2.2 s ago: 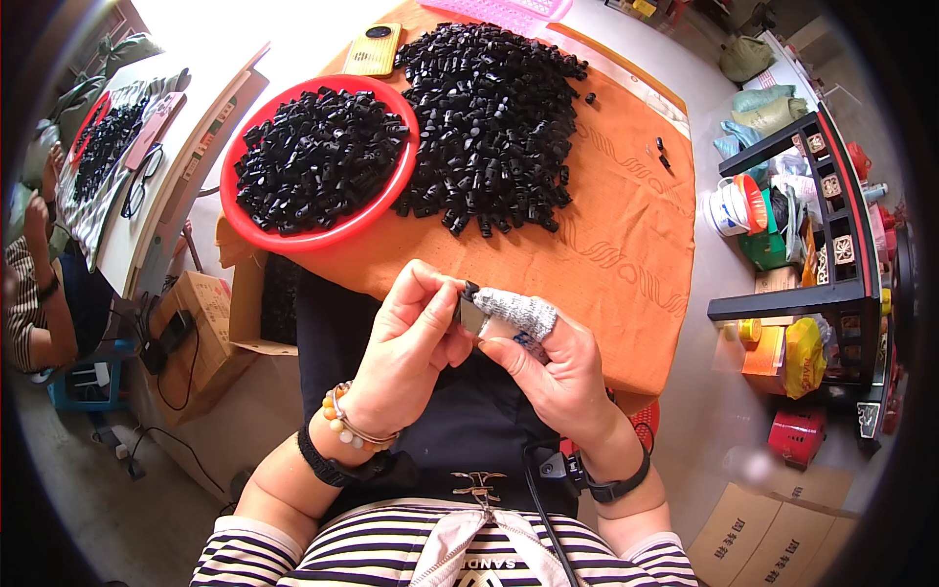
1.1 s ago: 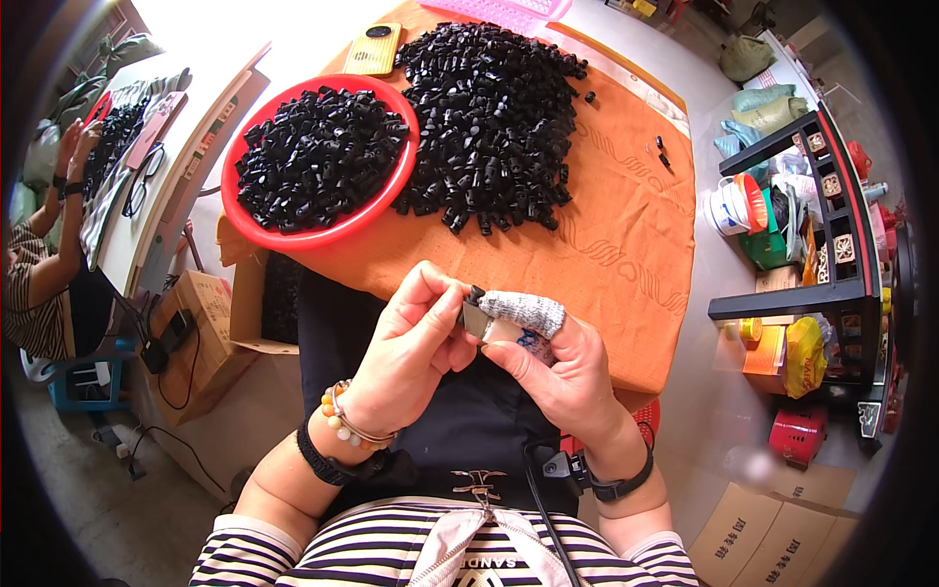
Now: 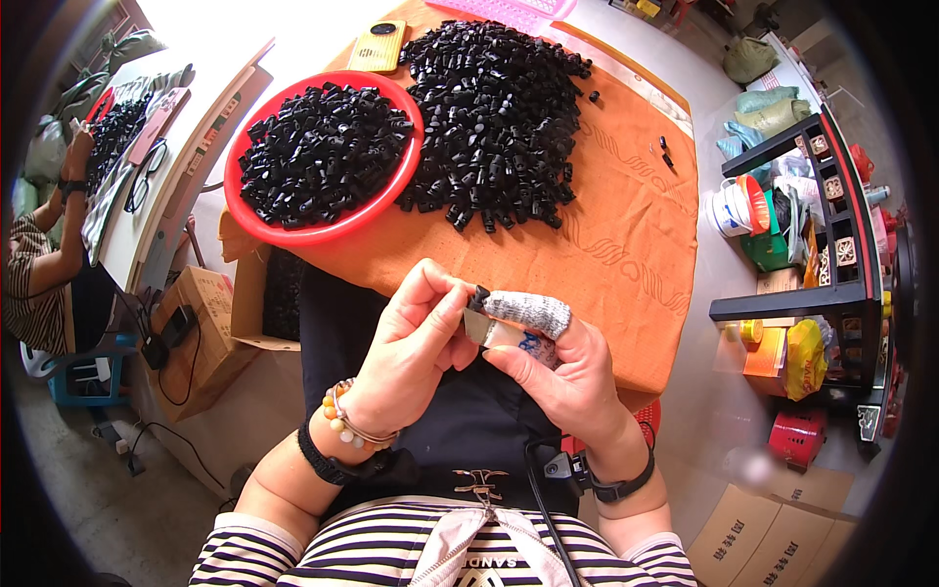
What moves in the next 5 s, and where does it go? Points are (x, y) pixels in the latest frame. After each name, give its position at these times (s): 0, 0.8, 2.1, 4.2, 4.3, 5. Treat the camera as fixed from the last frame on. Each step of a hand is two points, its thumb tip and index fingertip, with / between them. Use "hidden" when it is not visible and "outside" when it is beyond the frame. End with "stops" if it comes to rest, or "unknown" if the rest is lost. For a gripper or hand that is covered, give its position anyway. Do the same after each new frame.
small knife with a wrapped handle: (503, 335) (505, 329) (530, 286) (607, 346) (602, 341) (587, 278)
small black plastic part: (478, 299) (477, 297) (486, 308) (533, 355) (523, 351) (338, 179)
left hand: (456, 287)/(458, 298) (456, 287)/(458, 298) (471, 294)/(480, 301) (524, 347)/(555, 329) (516, 344)/(548, 326) (324, 172)/(342, 154)
right hand: (498, 353)/(494, 307) (499, 347)/(491, 309) (511, 295)/(513, 240) (605, 333)/(588, 320) (600, 335)/(585, 307) (560, 281)/(592, 239)

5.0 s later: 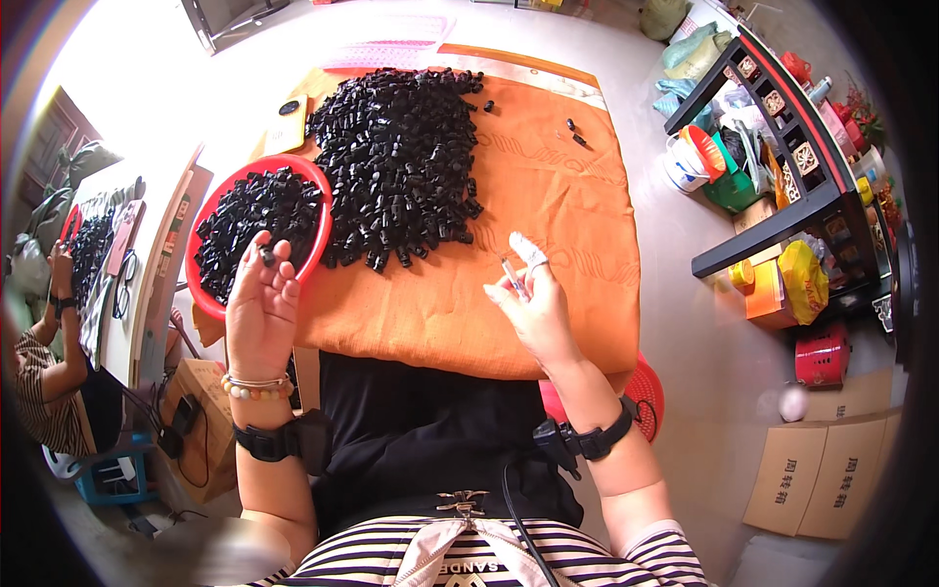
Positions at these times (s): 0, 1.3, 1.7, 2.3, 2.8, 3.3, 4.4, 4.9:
small knife with a wrapped handle: (515, 280) (463, 277) (457, 309) (455, 312) stops
left hand: (253, 255)/(266, 235) (402, 282)/(432, 267) (408, 289)/(432, 275) (408, 294)/(426, 274) (406, 296)/(424, 278) stops
right hand: (488, 291)/(511, 242) (455, 292)/(471, 224) (445, 315)/(451, 268) (443, 318)/(447, 283) (443, 317)/(442, 286) (446, 322)/(440, 291) stops

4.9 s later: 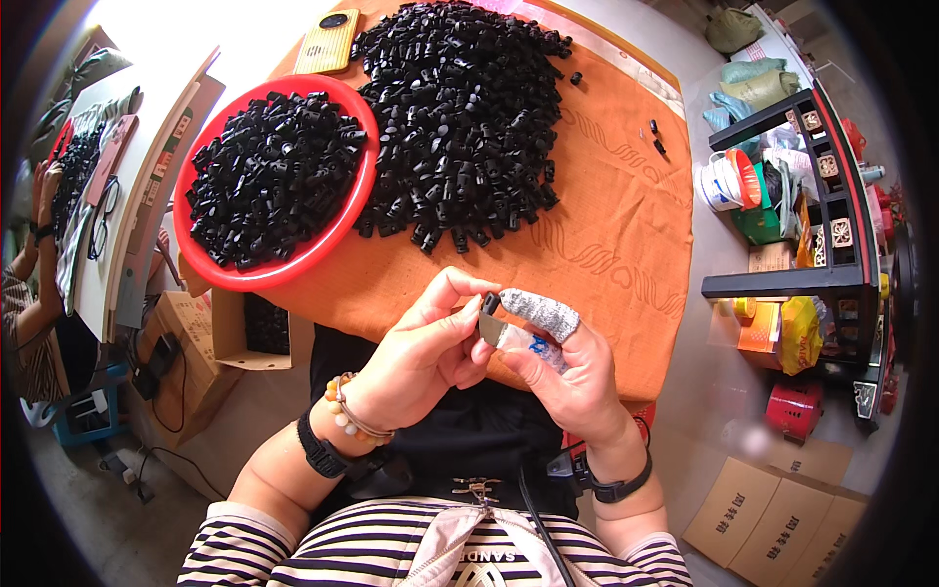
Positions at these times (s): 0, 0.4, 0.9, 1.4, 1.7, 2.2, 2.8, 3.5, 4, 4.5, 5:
small knife with a wrapped handle: (519, 340) (518, 341) (541, 322) (539, 274) (542, 286) (493, 250) (502, 254) (496, 273) (499, 295) (497, 334) (495, 335)
small black plastic part: (489, 305) (488, 308) (492, 316) (491, 317) (467, 295) hidden hidden hidden hidden hidden hidden
small black plastic part: hidden hidden hidden hidden hidden hidden (468, 261) (474, 282) (458, 314) (453, 301) (463, 302)
left hand: (470, 306)/(491, 287) (469, 306)/(492, 296) (475, 309)/(500, 302) (476, 313)/(496, 301) (452, 290)/(475, 280) (267, 211)/(278, 168) (441, 278)/(451, 260) (443, 287)/(449, 278) (448, 297)/(469, 295) (438, 284)/(457, 288) (445, 289)/(462, 289)
right hand: (512, 352)/(509, 303) (511, 354)/(509, 312) (534, 340)/(529, 292) (510, 297)/(540, 232) (503, 293)/(514, 237) (484, 250)/(496, 203) (483, 264)/(502, 210) (474, 282)/(506, 207) (477, 326)/(497, 222) (487, 342)/(495, 286) (488, 344)/(489, 303)

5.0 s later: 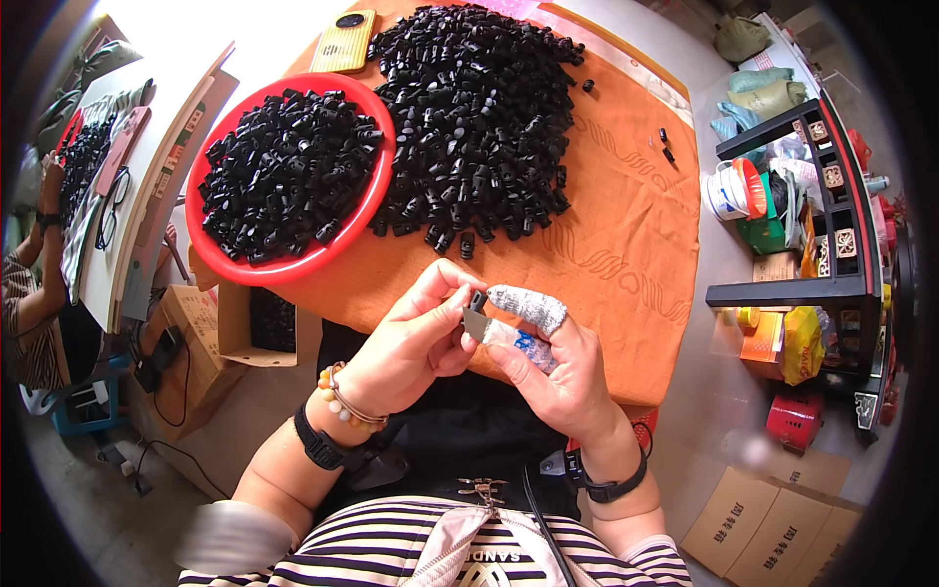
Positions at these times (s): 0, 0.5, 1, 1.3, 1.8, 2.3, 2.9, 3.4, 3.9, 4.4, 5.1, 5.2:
small knife with a wrapped handle: (508, 336) (505, 333) (504, 326) (506, 339) (505, 339) (546, 304) (558, 271) (540, 226) (542, 267) (534, 297) (501, 334) (503, 333)
small black plastic part: (477, 302) (472, 301) (468, 309) (470, 307) (471, 307) (452, 293) (429, 275) hidden hidden hidden hidden hidden
small black plastic part: hidden hidden hidden hidden hidden hidden hidden hidden (511, 264) (489, 298) (470, 293) (472, 292)
right hand: (500, 345)/(502, 304) (497, 343)/(494, 301) (498, 342)/(492, 302) (502, 349)/(496, 303) (501, 351)/(494, 306) (526, 326)/(530, 269) (527, 276)/(546, 226) (522, 233)/(566, 184) (517, 284)/(554, 216) (510, 306)/(523, 238) (490, 345)/(488, 298) (488, 345)/(489, 298)

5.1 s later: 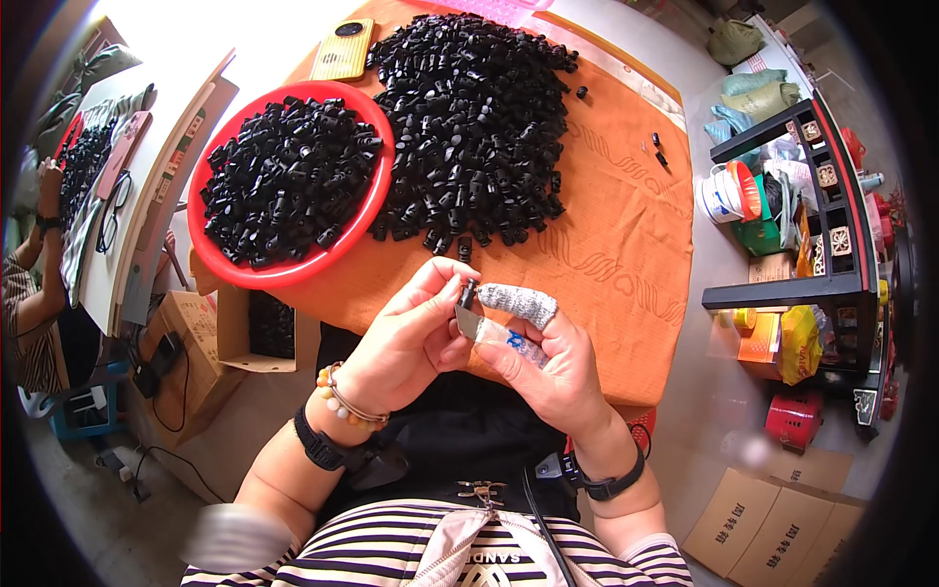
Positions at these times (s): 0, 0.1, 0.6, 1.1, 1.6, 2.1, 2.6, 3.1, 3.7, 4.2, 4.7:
small black plastic part: (468, 295) (471, 294) (475, 297) (474, 299) (472, 301) (471, 300) (469, 305) (474, 309) stops
right hand: (489, 345)/(486, 300) (487, 345)/(487, 300) (491, 344)/(494, 304) (493, 347)/(493, 311) stops

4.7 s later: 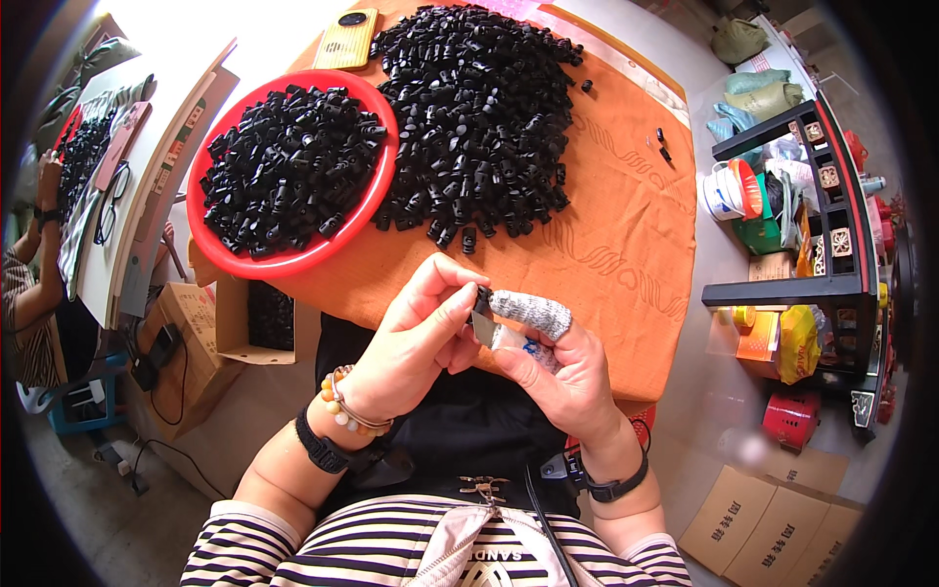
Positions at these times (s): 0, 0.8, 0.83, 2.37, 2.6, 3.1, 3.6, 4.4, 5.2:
small knife with a wrapped handle: (511, 339) (521, 317) (522, 317) (536, 239) (571, 224) (575, 197) (532, 254) (523, 301) (506, 327)
small black plastic part: hidden hidden hidden hidden hidden (563, 199) (503, 259) (491, 301) (478, 293)
left hand: (465, 289)/(479, 286) (459, 286)/(479, 288) (460, 287)/(480, 288) (298, 205)/(322, 165) (402, 245)/(425, 226) (466, 286)/(479, 276) (479, 289)/(493, 264) (479, 279)/(495, 287) (463, 273)/(480, 280)
right hand: (502, 351)/(496, 309) (510, 343)/(500, 290) (513, 336)/(507, 279) (525, 259)/(527, 229) (543, 243)/(569, 198) (570, 212)/(586, 167) (514, 269)/(536, 211) (499, 313)/(516, 248) (498, 337)/(501, 289)

